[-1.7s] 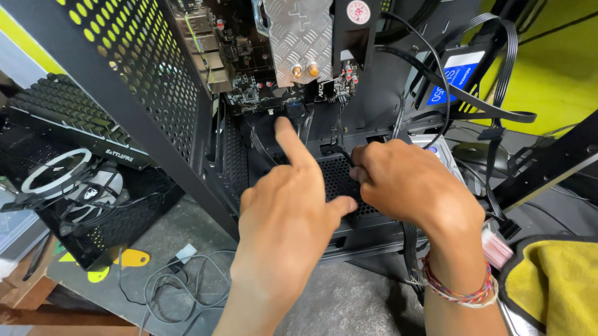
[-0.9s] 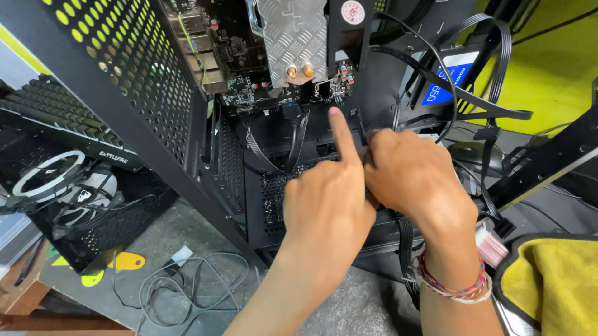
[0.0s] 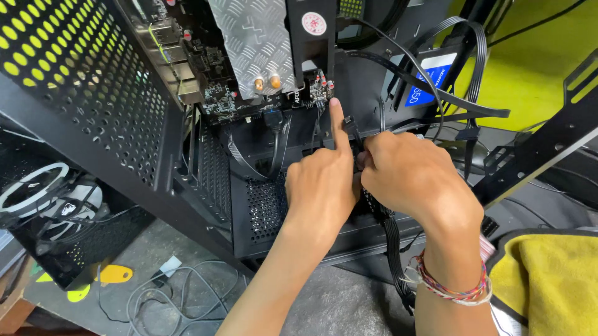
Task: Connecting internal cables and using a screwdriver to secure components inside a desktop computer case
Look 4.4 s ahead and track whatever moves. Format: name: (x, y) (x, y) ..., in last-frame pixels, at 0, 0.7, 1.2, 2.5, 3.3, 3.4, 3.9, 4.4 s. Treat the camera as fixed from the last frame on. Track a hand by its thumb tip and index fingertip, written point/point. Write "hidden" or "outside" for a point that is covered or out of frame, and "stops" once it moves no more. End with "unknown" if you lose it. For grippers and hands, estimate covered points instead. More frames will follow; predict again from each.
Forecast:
black SATA data cable: (358, 142) (362, 143) (360, 146) (362, 146) (360, 84) (362, 87) stops
left hand: (337, 173)/(329, 104) (361, 159)/(331, 97) (355, 166)/(334, 107) (359, 161)/(335, 104) (350, 174)/(322, 117) (352, 174)/(321, 116) (350, 170)/(322, 115) (347, 180)/(328, 147)
right hand: (379, 163)/(380, 176) (378, 163)/(386, 179) (380, 169)/(385, 183) (385, 159)/(385, 169) (350, 92)/(358, 105) (334, 99)/(363, 105) (340, 100)/(370, 106) (336, 98)/(360, 110)

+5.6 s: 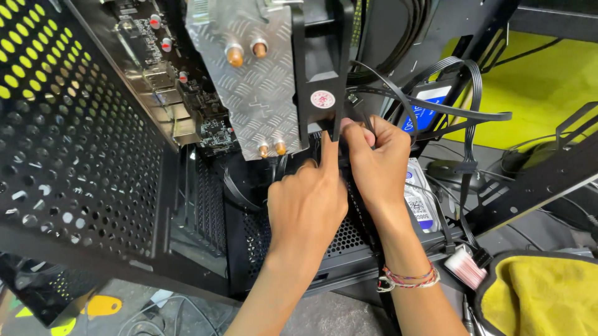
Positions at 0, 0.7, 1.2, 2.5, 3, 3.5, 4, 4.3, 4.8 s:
black SATA data cable: (367, 123) (374, 122) (361, 154) (355, 208) (372, 158) stops
yellow microfiber cloth: (542, 297) (542, 297) (542, 297) (542, 297) (519, 313) (526, 291) (506, 280) (536, 273) (568, 287)
left hand: (331, 174)/(325, 131) (335, 199)/(330, 141) (339, 196)/(326, 135) (400, 251)/(388, 230) outside outside outside outside outside
right hand: (348, 124)/(378, 150) (351, 135)/(381, 150) (352, 175)/(372, 176) (439, 289)/(424, 261) outside outside outside outside outside

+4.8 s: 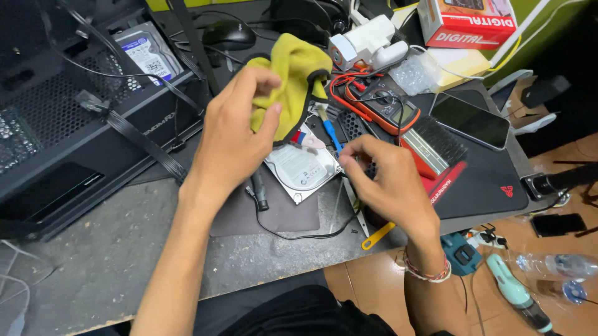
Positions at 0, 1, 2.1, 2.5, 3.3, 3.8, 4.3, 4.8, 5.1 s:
yellow microfiber cloth: (288, 82) (274, 88) stops
gray screwdriver: (259, 189) (176, 197) outside outside outside outside outside outside outside
left hand: (271, 108)/(275, 90) (199, 227)/(184, 217) (27, 114)/(34, 107) (33, 103)/(38, 111) (41, 96)/(51, 108) (60, 113)/(52, 105) (43, 106)/(45, 106) (48, 105)/(47, 110) (53, 104)/(45, 109)
right hand: (346, 159)/(343, 162) (188, 194)/(197, 196) outside outside outside outside outside/(5, 52) outside/(10, 46) outside

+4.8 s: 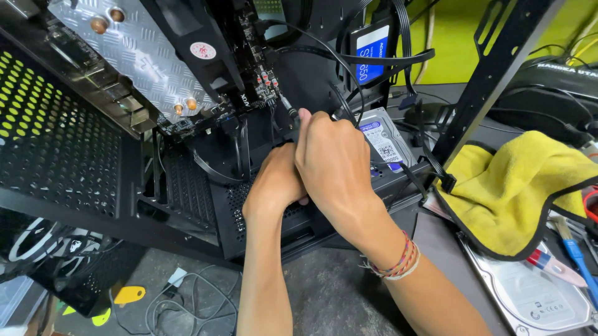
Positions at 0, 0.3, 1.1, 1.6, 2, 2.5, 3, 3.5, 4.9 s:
left hand: (322, 184)/(311, 182) (323, 182)/(308, 180) (328, 179)/(311, 184) (325, 184)/(312, 183) (325, 181)/(311, 181) (328, 179)/(313, 189) (326, 196)/(311, 179) (326, 189)/(313, 177) (325, 182)/(314, 185)
right hand: (301, 117)/(319, 138) (298, 136)/(316, 122) (295, 127)/(312, 144) (296, 128)/(314, 140) (292, 130)/(313, 140) (296, 124)/(315, 138) (298, 130)/(318, 130) (296, 124)/(319, 135) (310, 127)/(319, 136)

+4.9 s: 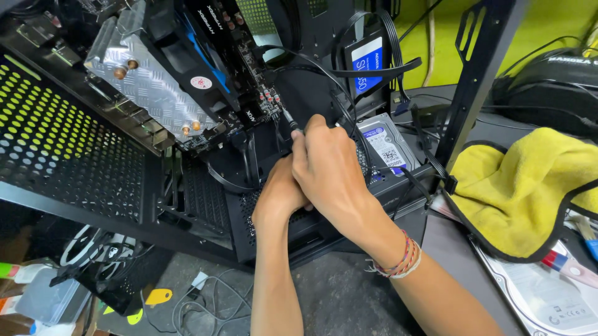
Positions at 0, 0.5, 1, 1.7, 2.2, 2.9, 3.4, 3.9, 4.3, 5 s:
gray screwdriver: (294, 127) (299, 133) (299, 135) (279, 16) outside outside outside outside outside outside
black desktop computer case: (266, 131) (266, 131) (266, 131) (266, 131) (266, 131) (266, 131) (260, 114) stops
left hand: (322, 186)/(313, 189) (326, 199)/(319, 189) (285, 176)/(282, 173) (75, 191)/outside (66, 153)/outside (71, 148)/outside (74, 147)/outside (68, 145)/outside (72, 146)/outside (70, 149)/outside
right hand: (300, 136)/(310, 143) (300, 137)/(313, 137) (301, 149)/(298, 129) (268, 12)/(269, 5) outside outside outside outside outside outside

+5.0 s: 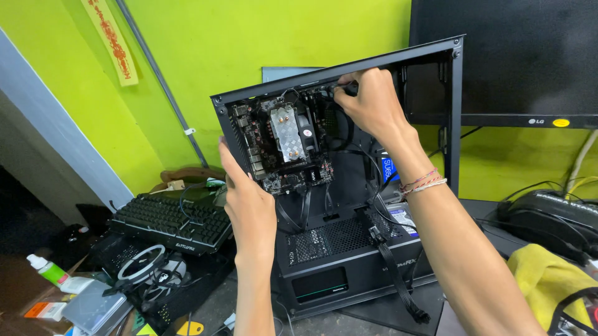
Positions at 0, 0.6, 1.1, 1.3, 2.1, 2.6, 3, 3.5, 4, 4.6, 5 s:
gray screwdriver: (346, 89) (347, 89) (343, 88) (331, 89) (340, 89) (342, 85) (343, 84) (342, 84) (341, 90) (353, 129) (355, 154)
right hand: (340, 89)/(341, 83) (340, 89)/(341, 83) (339, 88)/(341, 89) (332, 96)/(335, 96) (331, 94)/(340, 90) (335, 89)/(340, 89) (333, 87)/(339, 91) (332, 86)/(338, 91) (333, 92)/(336, 90) (350, 130)/(351, 122) (351, 155)/(352, 150)

